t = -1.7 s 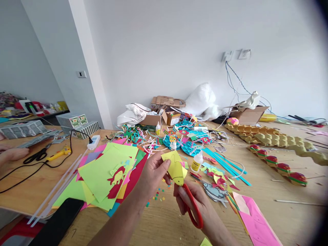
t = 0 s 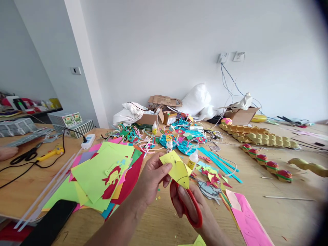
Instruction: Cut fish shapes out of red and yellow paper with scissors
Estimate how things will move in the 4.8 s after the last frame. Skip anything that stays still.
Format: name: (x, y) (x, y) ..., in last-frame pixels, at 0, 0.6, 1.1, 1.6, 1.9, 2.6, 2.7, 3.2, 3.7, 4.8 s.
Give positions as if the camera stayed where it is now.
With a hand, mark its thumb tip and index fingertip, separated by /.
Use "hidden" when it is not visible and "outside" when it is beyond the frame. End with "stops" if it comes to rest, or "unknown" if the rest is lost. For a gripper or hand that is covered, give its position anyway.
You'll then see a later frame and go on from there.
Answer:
yellow paper fish: (177, 169) (175, 171) (175, 172) (176, 172) (176, 172) (177, 175) (177, 175) (176, 176) (177, 178) (177, 179)
red-handled scissors: (188, 198) (185, 199) (184, 201) (184, 201) (183, 201) (186, 203) (186, 203) (187, 203) (188, 205) (189, 206)
left hand: (173, 163)/(170, 164) (172, 163)/(173, 168) (172, 165)/(172, 171) (172, 165)/(171, 172) (172, 165)/(172, 173) (173, 166)/(175, 172) (173, 166)/(175, 173) (173, 165)/(174, 173) (174, 167)/(176, 174) (175, 167)/(176, 177)

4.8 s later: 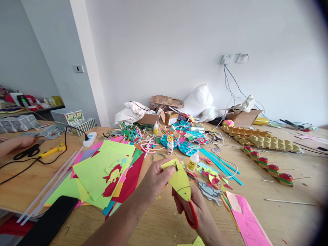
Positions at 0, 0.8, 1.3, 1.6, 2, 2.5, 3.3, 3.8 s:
yellow paper fish: (178, 178) (176, 180) (176, 182) (176, 183) (174, 184) (166, 186) (162, 183) (162, 170)
red-handled scissors: (190, 206) (189, 205) (189, 203) (190, 203) (189, 201) (184, 198) (182, 195) (184, 192)
left hand: (177, 167)/(178, 177) (174, 167)/(177, 177) (174, 169)/(173, 178) (174, 170)/(172, 178) (173, 170)/(169, 178) (169, 173)/(167, 180) (167, 173)/(168, 178) (170, 166)/(174, 165)
right hand: (176, 184)/(177, 203) (175, 188)/(174, 203) (174, 188)/(169, 201) (174, 187)/(174, 203) (172, 188)/(179, 205) (170, 189)/(179, 206) (169, 188)/(179, 203) (172, 181)/(177, 199)

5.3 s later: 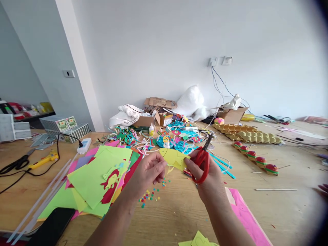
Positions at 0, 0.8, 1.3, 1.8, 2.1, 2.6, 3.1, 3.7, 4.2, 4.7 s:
yellow paper fish: (174, 159) (164, 163) (150, 155) (154, 157) (155, 158) (156, 158) (156, 159) stops
red-handled scissors: (201, 161) (189, 165) (173, 197) (172, 191) (173, 190) (174, 189) (175, 189) (177, 189) stops
left hand: (165, 160)/(162, 166) (171, 166)/(171, 171) (157, 158)/(159, 162) (161, 159)/(163, 161) (162, 159)/(163, 162) unknown
right hand: (185, 158)/(191, 157) (174, 162)/(179, 162) (160, 187)/(165, 204) (163, 181)/(163, 198) (163, 180)/(162, 196) (164, 180)/(164, 198) (166, 180)/(165, 198) (166, 180)/(168, 198) stops

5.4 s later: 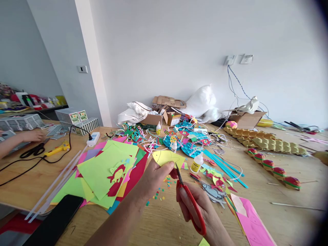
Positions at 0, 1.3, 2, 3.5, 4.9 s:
yellow paper fish: (169, 158) (168, 167) (172, 167) (177, 181) (176, 183)
red-handled scissors: (189, 195) (190, 196) (193, 200) (194, 203) (194, 204)
left hand: (174, 162)/(178, 166) (167, 163)/(164, 162) (172, 165)/(171, 160) (179, 169)/(179, 176) (181, 171)/(182, 179)
right hand: (176, 183)/(178, 203) (178, 188)/(184, 206) (181, 189)/(185, 211) stops

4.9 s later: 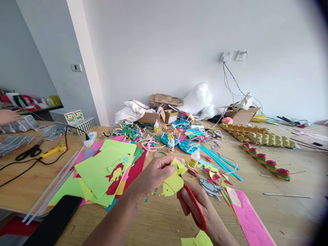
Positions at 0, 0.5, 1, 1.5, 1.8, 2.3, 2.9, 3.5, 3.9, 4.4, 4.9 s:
yellow paper fish: (174, 178) (173, 178) (173, 179) (173, 178) (175, 181) (175, 181) (172, 185) (172, 187) (171, 189) (175, 179) (172, 156)
red-handled scissors: (191, 197) (190, 197) (190, 197) (190, 196) (191, 198) (191, 198) (191, 199) (193, 200) (195, 203) (198, 198) (188, 183)
left hand: (178, 166)/(179, 174) (176, 167)/(172, 174) (177, 168)/(175, 174) (178, 167)/(175, 174) (179, 168)/(176, 176) (179, 169)/(175, 176) (177, 171)/(171, 177) (178, 173)/(172, 178) (178, 177)/(168, 180) (179, 168)/(174, 175) (180, 159)/(177, 168)
right hand: (179, 185)/(182, 203) (179, 185)/(181, 202) (178, 186)/(183, 202) (177, 186)/(182, 202) (179, 186)/(183, 202) (179, 187)/(180, 202) (179, 189)/(184, 206) (182, 190)/(186, 208) (181, 193)/(190, 212) (187, 189)/(193, 207) (182, 171)/(179, 186)

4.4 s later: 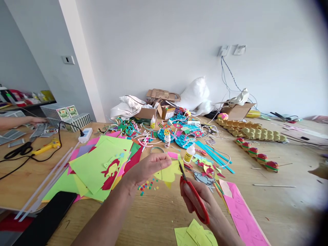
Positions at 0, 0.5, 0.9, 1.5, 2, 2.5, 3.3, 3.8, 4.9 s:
yellow paper fish: (168, 173) (165, 151) (160, 154) (161, 156) (161, 156) (161, 156) stops
red-handled scissors: (191, 191) (181, 176) (178, 182) (181, 184) (183, 188) (186, 191) (187, 192) stops
left hand: (172, 162)/(167, 170) (174, 153)/(170, 162) (169, 155)/(167, 157) (171, 157)/(169, 159) (171, 159)/(172, 162) (172, 161)/(172, 169) (172, 164)/(173, 167) (173, 163)/(174, 166) (172, 163)/(175, 165)
right hand: (180, 182)/(185, 200) (175, 165)/(172, 180) (170, 173)/(168, 188) (172, 175)/(170, 190) (174, 178)/(173, 194) (174, 181)/(178, 197) (175, 182)/(180, 200) (175, 181)/(180, 199) (175, 184)/(181, 200)

